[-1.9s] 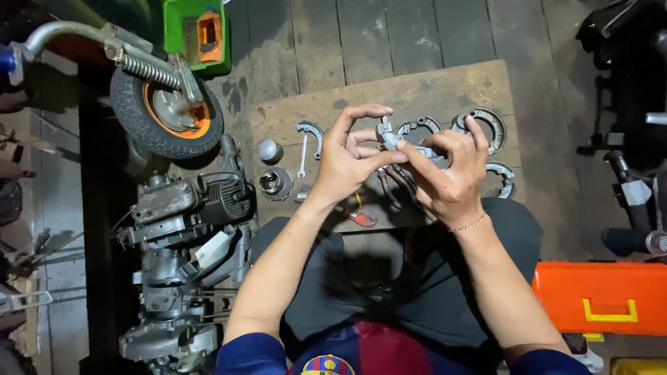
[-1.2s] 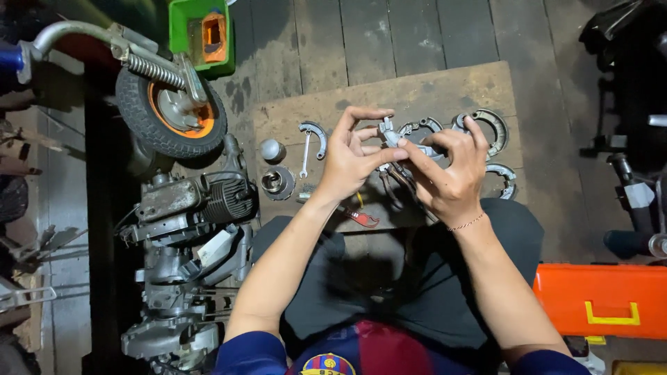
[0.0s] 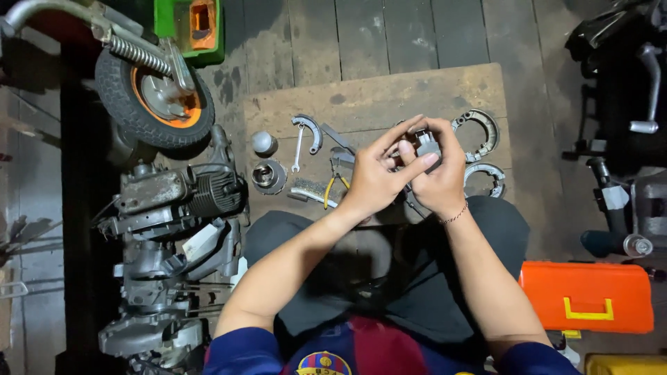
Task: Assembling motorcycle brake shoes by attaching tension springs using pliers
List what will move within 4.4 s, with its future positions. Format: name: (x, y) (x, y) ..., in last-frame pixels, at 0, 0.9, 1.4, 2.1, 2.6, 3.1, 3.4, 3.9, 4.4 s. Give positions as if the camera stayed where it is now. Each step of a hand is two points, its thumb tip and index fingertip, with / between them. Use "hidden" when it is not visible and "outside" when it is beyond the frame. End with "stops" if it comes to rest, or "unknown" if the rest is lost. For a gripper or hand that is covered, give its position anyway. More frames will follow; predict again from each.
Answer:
grey curved brake shoe: (419, 148) (431, 148) (430, 151) (428, 150) (432, 148) (419, 160) (418, 170) (389, 145) (339, 115)
left hand: (435, 160)/(420, 118) (438, 165)/(423, 119) (423, 152)/(428, 138) (391, 132)/(400, 124) (399, 137)/(408, 140) (421, 174)/(416, 156) (425, 178)/(419, 165) (389, 143)/(390, 131) (350, 119)/(340, 116)
right hand: (400, 142)/(413, 129) (423, 144)/(433, 118) (424, 168)/(428, 114) (419, 145)/(417, 139) (442, 131)/(428, 129) (438, 131)/(427, 128) (446, 134)/(434, 136) (430, 116)/(429, 91) (384, 192)/(403, 166)

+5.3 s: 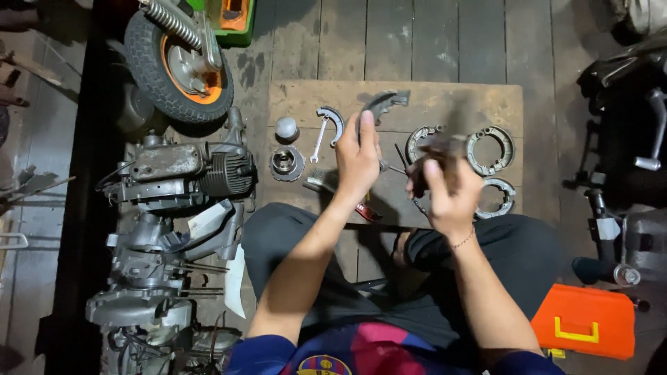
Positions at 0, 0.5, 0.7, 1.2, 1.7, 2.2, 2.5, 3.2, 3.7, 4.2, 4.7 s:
grey curved brake shoe: (367, 117) (372, 118) (370, 117) (373, 120) (379, 123) (371, 121) (381, 128) (367, 123) (364, 120) (366, 120) (375, 120)
pliers with brown and yellow handles: (448, 148) (441, 154) (434, 153) (471, 154) (491, 172) (470, 163) (448, 160) (457, 172) (441, 164) (428, 170) (556, 162)
right hand: (408, 163)/(408, 168) (413, 171)/(417, 190) (434, 171)/(423, 186) (456, 174)/(449, 160) (454, 187)/(453, 162) (436, 173)/(436, 188) (412, 183)/(420, 190) (431, 175)/(429, 192) (413, 179)/(416, 195) (404, 183)/(413, 204) (441, 155)/(454, 153)

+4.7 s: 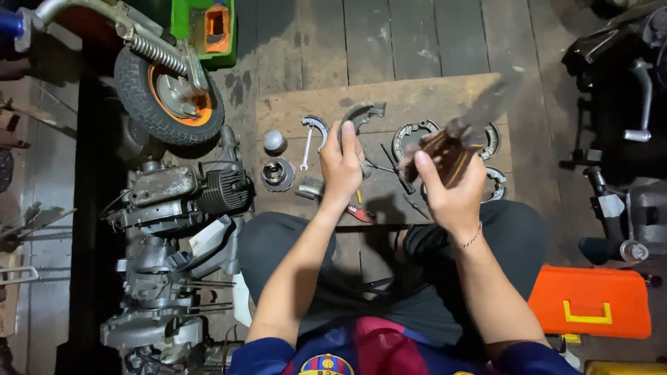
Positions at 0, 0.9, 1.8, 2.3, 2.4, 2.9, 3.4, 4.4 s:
grey curved brake shoe: (352, 121) (367, 132) (369, 134) (357, 129) (359, 126) (343, 123) (348, 125) (354, 129)
pliers with brown and yellow handles: (461, 135) (465, 109) (473, 113) (448, 124) (443, 123) (409, 143) (388, 156) (391, 156)
left hand: (345, 123)/(360, 137) (362, 140)/(369, 133) (364, 142)/(367, 134) (359, 136)/(362, 137) (359, 135)/(361, 135) (341, 130)/(348, 136) (355, 132)/(352, 138) (359, 139)/(360, 144)
right hand: (413, 147)/(426, 144) (399, 139)/(421, 116) (403, 143)/(427, 120) (434, 136)/(420, 130) (434, 135)/(418, 130) (397, 155)/(393, 149) (386, 170)/(382, 163) (383, 170)/(386, 163)

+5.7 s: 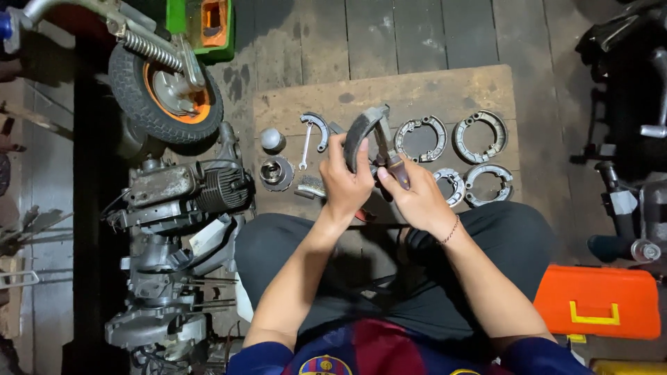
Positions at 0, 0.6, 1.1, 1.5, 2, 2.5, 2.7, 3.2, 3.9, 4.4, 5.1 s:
grey curved brake shoe: (356, 131) (359, 134) (361, 134) (354, 129) (342, 133) (351, 139) (352, 140) (354, 141) (364, 145) (369, 151) (373, 155)
pliers with brown and yellow handles: (391, 161) (391, 162) (391, 163) (388, 160) (392, 161) (406, 154) (407, 154) (420, 150) (388, 186) (388, 187) (395, 188)
left hand: (362, 139)/(358, 142) (366, 141)/(363, 142) (368, 140)/(363, 141) (358, 136)/(359, 138) (334, 124)/(347, 134) (332, 119)/(374, 130) (353, 132)/(368, 134) (355, 128)/(359, 126) (377, 145)/(378, 126) (381, 151)/(382, 132) (386, 157)/(387, 131)
right hand: (378, 174)/(392, 183) (376, 172)/(391, 188) (377, 170)/(394, 191) (373, 171)/(384, 181) (379, 170)/(389, 180) (398, 158)/(390, 168) (403, 159)/(392, 167) (414, 154)/(393, 157) (398, 196)/(367, 200) (393, 194)/(370, 204) (385, 203)/(395, 227)

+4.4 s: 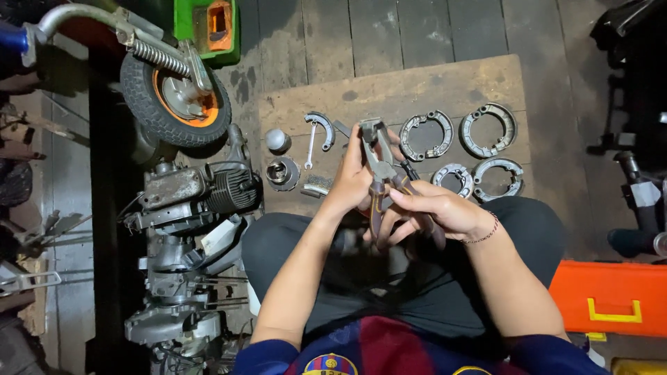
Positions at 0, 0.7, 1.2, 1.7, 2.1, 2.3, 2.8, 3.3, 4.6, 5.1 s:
grey curved brake shoe: (369, 148) (373, 153) (370, 152) (367, 160) (366, 161) (368, 161) (365, 159) (366, 158) (359, 171) (360, 171)
pliers with brown and yellow handles: (389, 184) (395, 185) (391, 185) (391, 189) (391, 190) (392, 189) (387, 190) (388, 188) (382, 200) (382, 204)
left hand: (381, 148)/(382, 129) (387, 154)/(387, 127) (385, 152)/(386, 125) (364, 153)/(383, 126) (358, 148)/(380, 127) (360, 150)/(381, 127) (356, 152)/(377, 128) (356, 157)/(380, 135) (353, 159)/(376, 152) (356, 164)/(376, 155)
right hand: (393, 191)/(371, 201) (385, 201)/(396, 225) (385, 206)/(387, 226) (404, 209)/(381, 216) (406, 218)/(376, 211) (400, 216)/(377, 209) (401, 224)/(370, 209) (401, 223)/(374, 206) (385, 243)/(389, 241) (400, 238)/(382, 238)

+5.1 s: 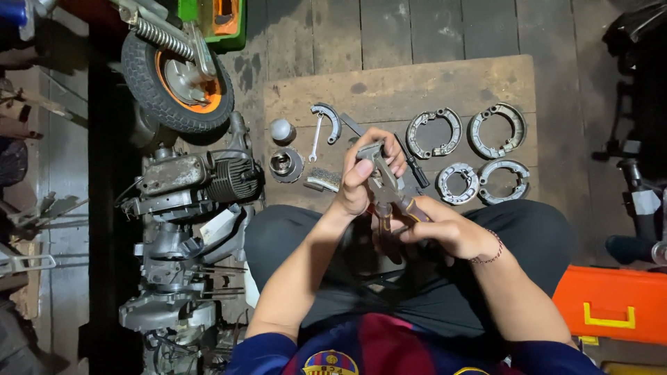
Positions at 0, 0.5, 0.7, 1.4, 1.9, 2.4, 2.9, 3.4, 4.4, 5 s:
grey curved brake shoe: (371, 167) (372, 166) (375, 166) (375, 172) (369, 162) (354, 144) (350, 132) (359, 133) (388, 144) (369, 151)
pliers with brown and yellow handles: (392, 201) (391, 201) (393, 202) (391, 206) (388, 202) (399, 190) (406, 176) (431, 155) (453, 142) (448, 148)
left hand: (368, 160)/(388, 150) (370, 155)/(392, 149) (372, 155)/(393, 149) (375, 171)/(395, 162) (364, 149)/(383, 139) (386, 139)/(355, 124) (389, 130)/(344, 120) (379, 127)/(365, 127) (397, 145)/(387, 133) (368, 122)/(377, 136)
right hand: (408, 237)/(390, 235) (388, 232)/(386, 222) (365, 228)/(372, 228) (370, 245)/(380, 242) (389, 250)/(381, 236) (402, 229)/(390, 224) (395, 204)/(390, 199) (413, 167)/(406, 157) (412, 153)/(432, 144) (427, 146)/(427, 150)

